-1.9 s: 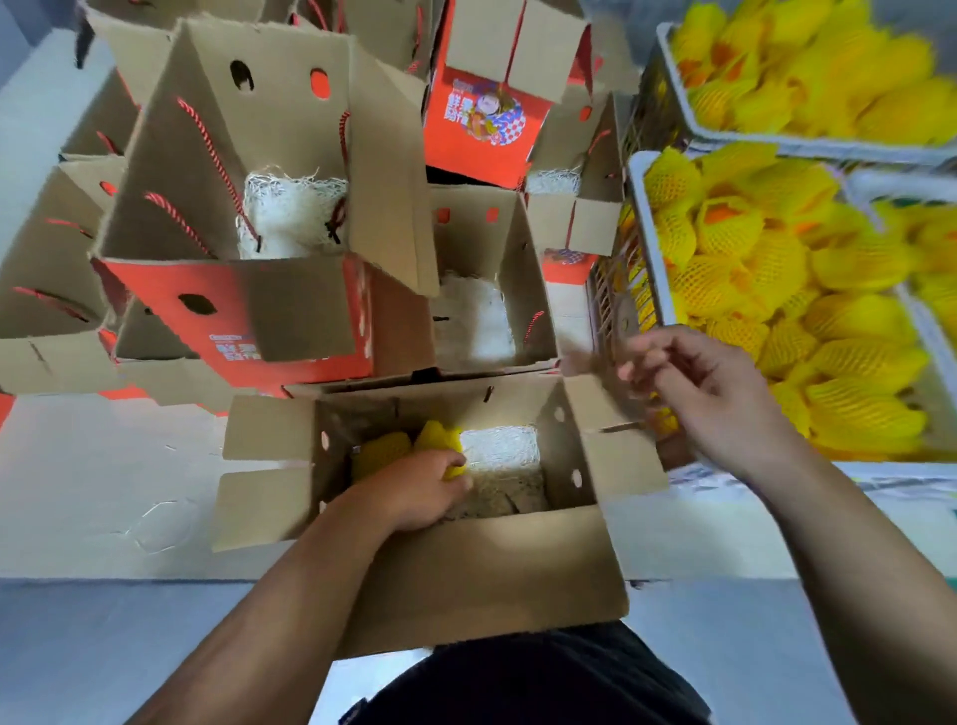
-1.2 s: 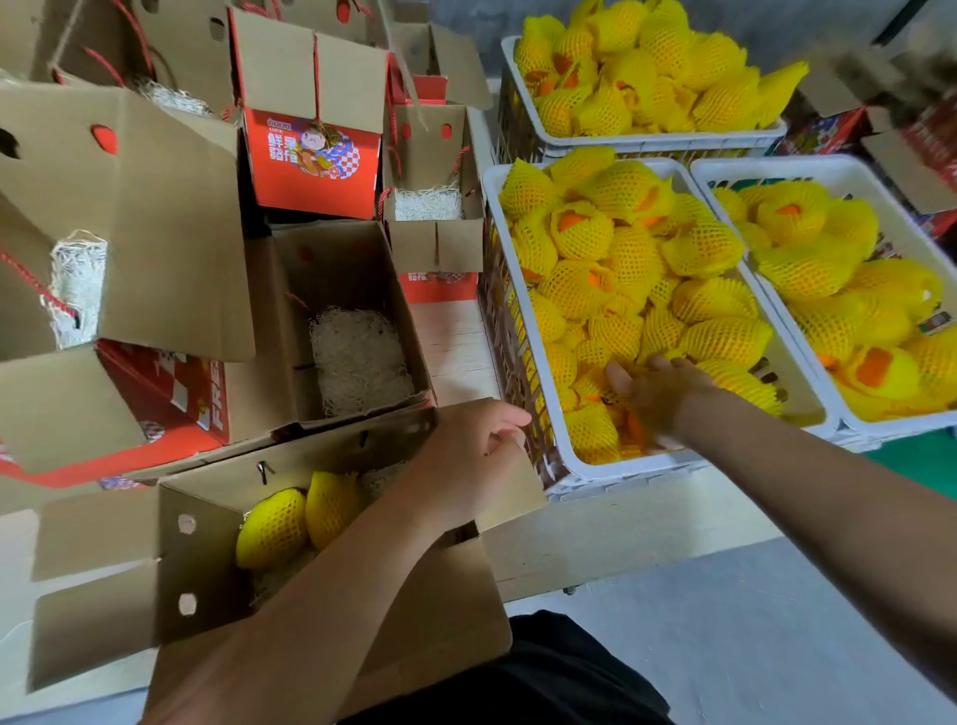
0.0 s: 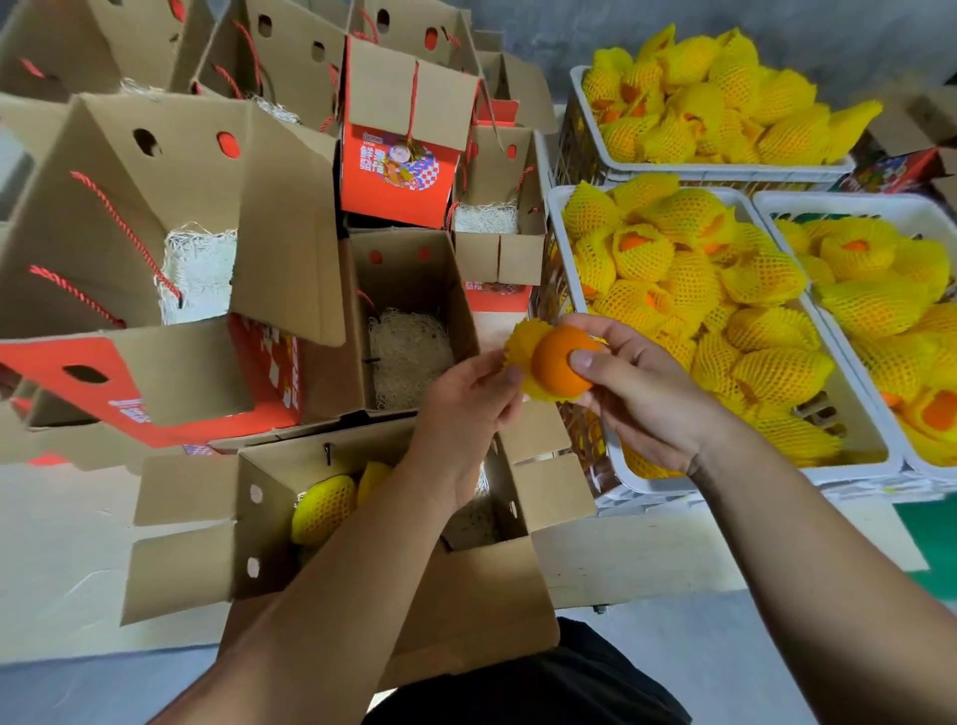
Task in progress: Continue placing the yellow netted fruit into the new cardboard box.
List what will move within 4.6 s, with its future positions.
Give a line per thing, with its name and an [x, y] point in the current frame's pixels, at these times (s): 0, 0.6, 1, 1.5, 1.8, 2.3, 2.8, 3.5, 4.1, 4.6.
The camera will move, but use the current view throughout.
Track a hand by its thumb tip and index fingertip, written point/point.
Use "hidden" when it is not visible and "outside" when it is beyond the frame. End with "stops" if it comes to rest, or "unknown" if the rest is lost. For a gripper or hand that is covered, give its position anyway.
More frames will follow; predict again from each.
yellow netted fruit: [323, 508] [323, 508] [323, 508] hidden hidden hidden [342, 501] [336, 511] stops
yellow netted fruit: [553, 360] [511, 384] [463, 393] [432, 438] [437, 491] [444, 473] [442, 471] [448, 476] stops
yellow netted fruit: hidden hidden hidden hidden hidden hidden hidden [696, 418] [712, 400] [714, 386]
left hand: [522, 364]/[526, 349] [475, 364]/[489, 352] [427, 404]/[413, 357] [327, 424]/[344, 428] [387, 510]/[380, 511] [366, 516]/[351, 487] [358, 514]/[371, 502] [673, 384]/[688, 373] [730, 436]/[716, 357] [738, 411]/[704, 343]
right hand: [567, 358]/[560, 326] [502, 377]/[490, 358] [436, 414]/[454, 361] [403, 437]/[416, 413] [390, 491]/[430, 468] [441, 511]/[464, 454] [406, 505]/[400, 490] [706, 445]/[697, 388] [705, 386]/[687, 379] [787, 379]/[775, 353]

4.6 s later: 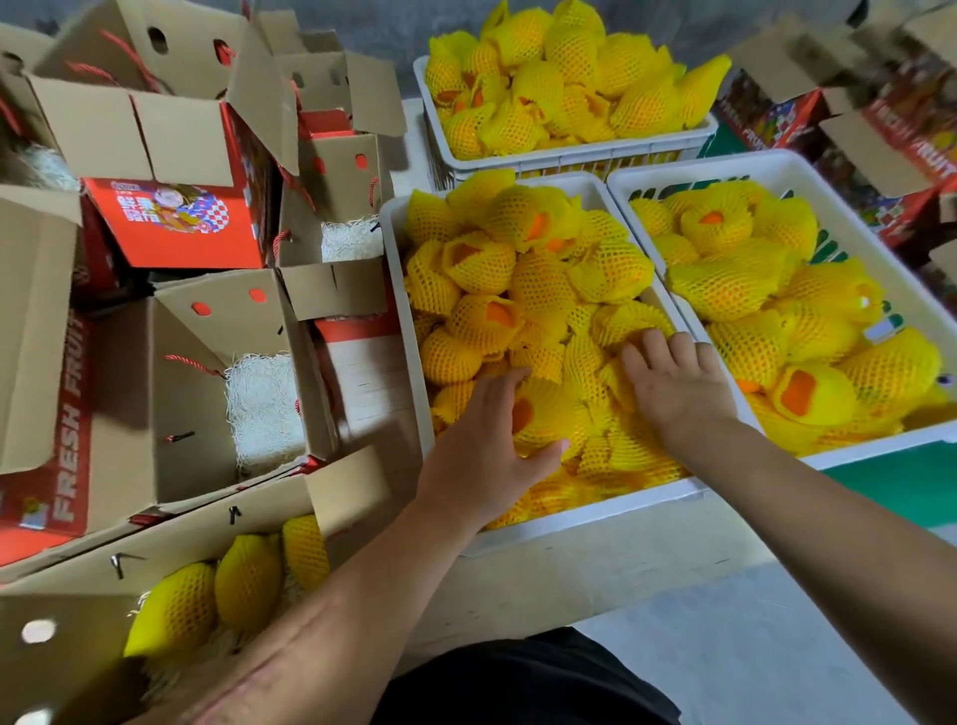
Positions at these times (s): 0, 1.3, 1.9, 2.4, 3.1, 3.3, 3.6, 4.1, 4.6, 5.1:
yellow netted fruit: [541, 414] outside outside outside [169, 613] [189, 646] [180, 661] [162, 679] [174, 663] [187, 647]
yellow netted fruit: [640, 380] [144, 639] hidden hidden [140, 668] stops
left hand: [566, 439]/[529, 365] outside [50, 641]/outside [82, 653]/outside [68, 615]/[62, 562] [83, 607]/[119, 565] [146, 617]/[175, 596] [179, 660]/[215, 639] [280, 485]/[292, 476] [491, 377]/[506, 356]
right hand: [646, 379]/[634, 351] [91, 646]/[170, 589] [116, 661]/[153, 616] [156, 651]/[188, 620] [171, 589]/[215, 546] [174, 658]/[250, 568] [172, 639]/[217, 610] [160, 654]/[223, 627] [291, 484]/[273, 466] [500, 377]/[514, 315]

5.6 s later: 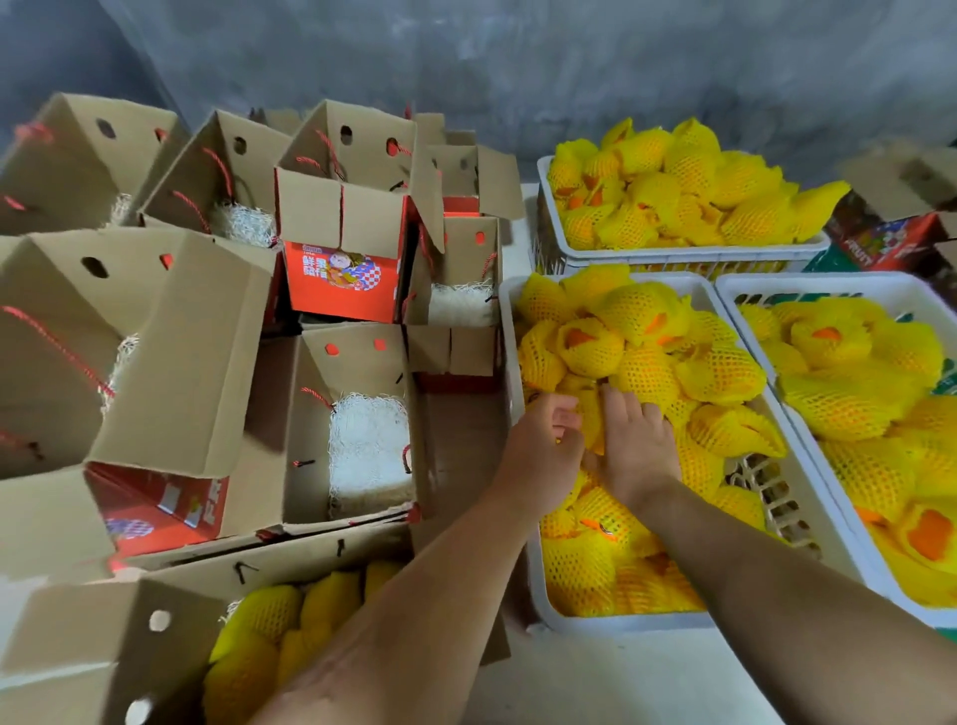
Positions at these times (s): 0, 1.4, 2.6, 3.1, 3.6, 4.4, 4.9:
yellow netted fruit: [586, 411] [329, 637] [348, 654] [359, 671] hidden hidden hidden
yellow netted fruit: [589, 347] [589, 347] [589, 347] [589, 347] [586, 346] [547, 362] [518, 407]
yellow netted fruit: hidden hidden hidden hidden hidden [610, 336] [593, 350]
left hand: [572, 428]/[575, 400] [291, 635]/[307, 617] outside/[302, 679] [388, 551]/[407, 536] [553, 425]/[565, 417] [563, 372]/[552, 366] [552, 419]/[517, 387]
right hand: [582, 451]/[606, 399] [302, 672]/[343, 594] [363, 633]/[377, 606] [398, 548]/[398, 528] [606, 395]/[622, 321] [549, 403]/[554, 343] [583, 390]/[610, 333]

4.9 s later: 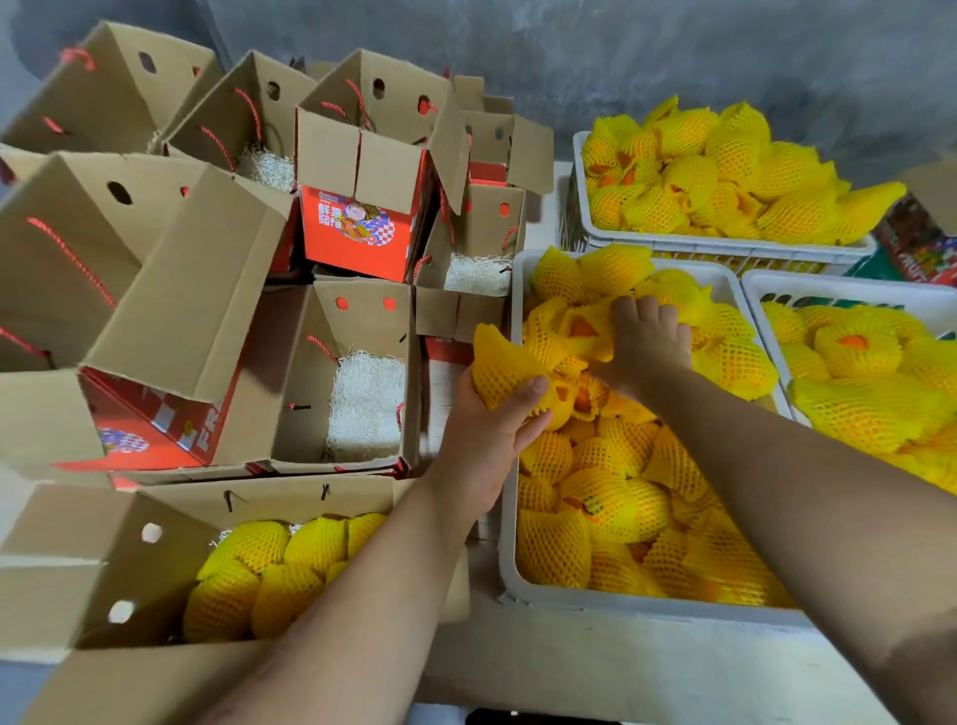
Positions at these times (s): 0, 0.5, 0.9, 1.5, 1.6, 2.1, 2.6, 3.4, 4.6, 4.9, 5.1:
yellow netted fruit: [516, 377] [412, 397] [161, 510] [132, 520] [150, 517] [251, 518] [278, 527] [280, 536] [273, 549] stops
yellow netted fruit: [601, 329] [476, 363] [229, 492] [214, 521] [212, 525] [203, 543] stops
yellow netted fruit: [653, 362] [653, 362] [653, 362] [653, 362] [653, 362] [653, 362] [653, 362] [653, 362] [642, 363] [638, 360] [632, 366]
left hand: [542, 388]/[515, 355] [406, 389]/[437, 399] [100, 538]/[159, 500] [84, 528]/[99, 504] [115, 536]/[112, 500] [207, 504]/[223, 507] [224, 558]/[235, 517] [214, 599]/[242, 568] [565, 436]/[580, 412] [578, 426]/[590, 401] [578, 424]/[589, 399]
right hand: [586, 370]/[622, 315] [454, 404]/[492, 345] [194, 514]/[240, 485] [200, 539]/[188, 573] [214, 559]/[199, 582] [212, 558]/[202, 551] [241, 558]/[295, 522] [266, 559]/[294, 504] [604, 403]/[641, 350] [624, 381]/[659, 346] [616, 398]/[658, 354]

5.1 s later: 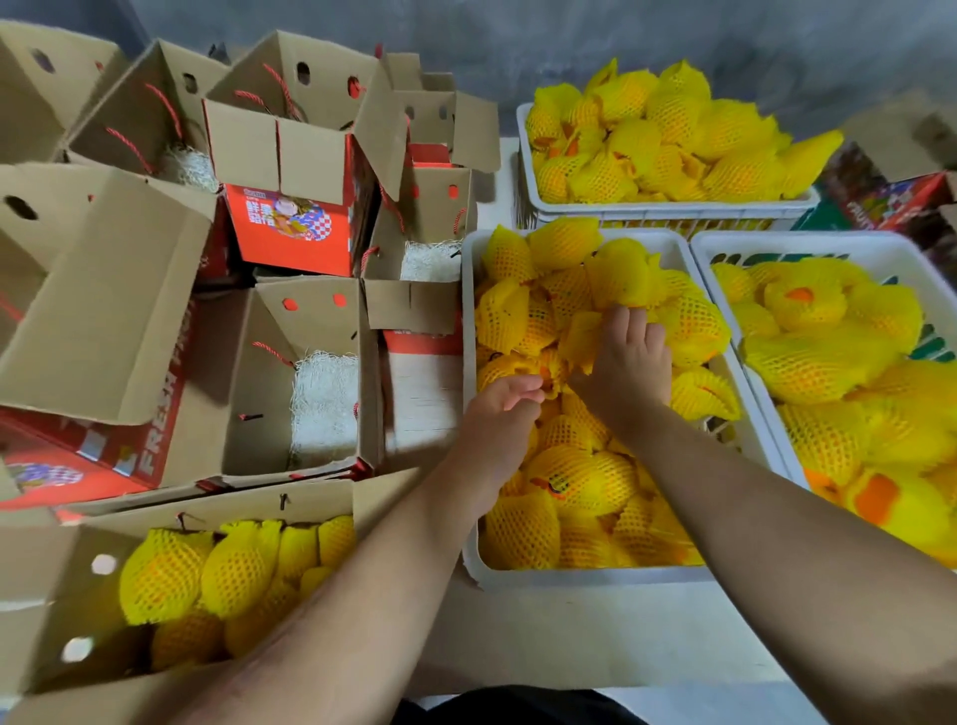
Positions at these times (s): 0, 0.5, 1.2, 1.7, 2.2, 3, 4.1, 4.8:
yellow netted fruit: [589, 341] [535, 376] [518, 409] [302, 487] [34, 612] [116, 595] [192, 593] [171, 615]
yellow netted fruit: [622, 272] [622, 272] [586, 311] [402, 384] [207, 536] [206, 616] [277, 566] [255, 578]
left hand: [532, 406]/[542, 380] [551, 370]/[528, 354] [502, 367]/[503, 367] [290, 434]/[308, 431] [51, 530]/[91, 518] [142, 553]/[159, 530] [162, 590]/[195, 539] [180, 612]/[209, 574]
right hand: [574, 376]/[611, 327] [527, 395]/[533, 362] [582, 363]/[616, 303] [374, 417]/[426, 363] [203, 523]/[245, 538] [172, 550]/[176, 539] [253, 579]/[308, 517] [258, 568]/[266, 515]

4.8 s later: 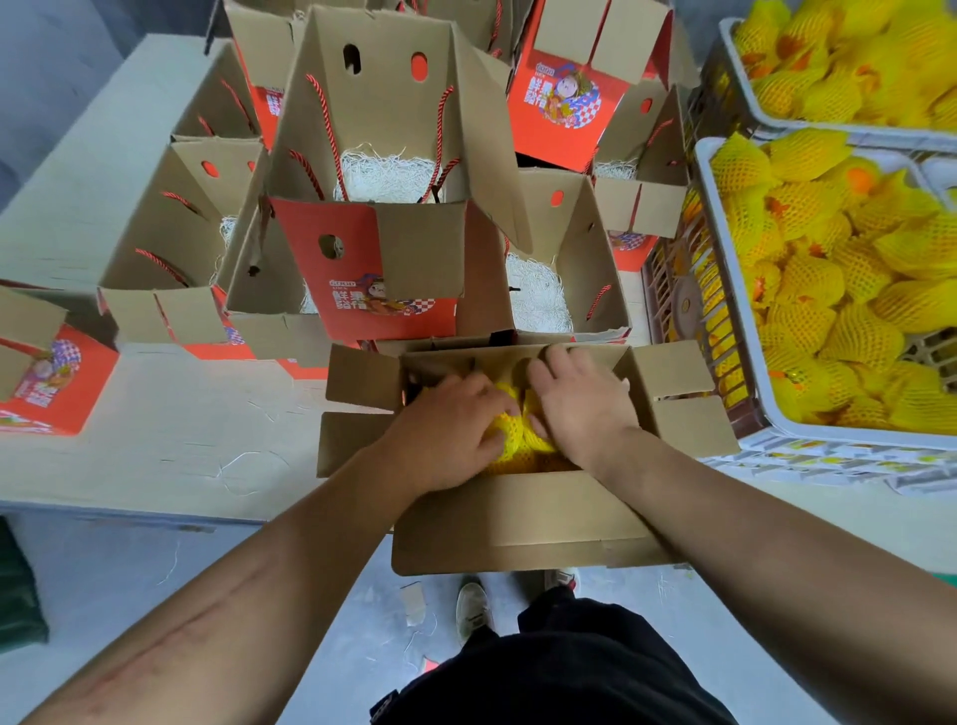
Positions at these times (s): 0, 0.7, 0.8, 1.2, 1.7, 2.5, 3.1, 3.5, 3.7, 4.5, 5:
yellow netted fruit: [505, 433] [504, 439] [499, 439] [493, 443] [508, 459] [511, 438] [520, 440] [514, 403] [483, 447] stops
yellow netted fruit: [538, 423] [585, 397] [587, 395] [557, 418] [562, 407] [560, 401] [566, 410] [610, 405] stops
yellow netted fruit: [917, 251] [917, 251] [917, 251] [917, 251] [917, 251] [917, 251] [917, 251] [917, 251] [917, 251] [828, 248] [642, 321]
left hand: [502, 434]/[512, 411] [502, 449]/[504, 428] [497, 435]/[498, 414] [487, 437]/[474, 431] [545, 407]/[536, 379] [524, 403]/[527, 382] [536, 420]/[541, 415] [589, 414]/[574, 415] [762, 322]/[766, 326] [883, 240]/[845, 243] [674, 294]/[658, 276]
right hand: [532, 418]/[536, 374] [531, 444]/[482, 391] [516, 447]/[483, 379] [566, 426]/[555, 385] [554, 385]/[551, 384] [592, 412]/[537, 380] [584, 436]/[559, 383] [766, 346]/[745, 327] [834, 330]/[830, 293] [905, 249]/[908, 207] [685, 291]/[662, 306]

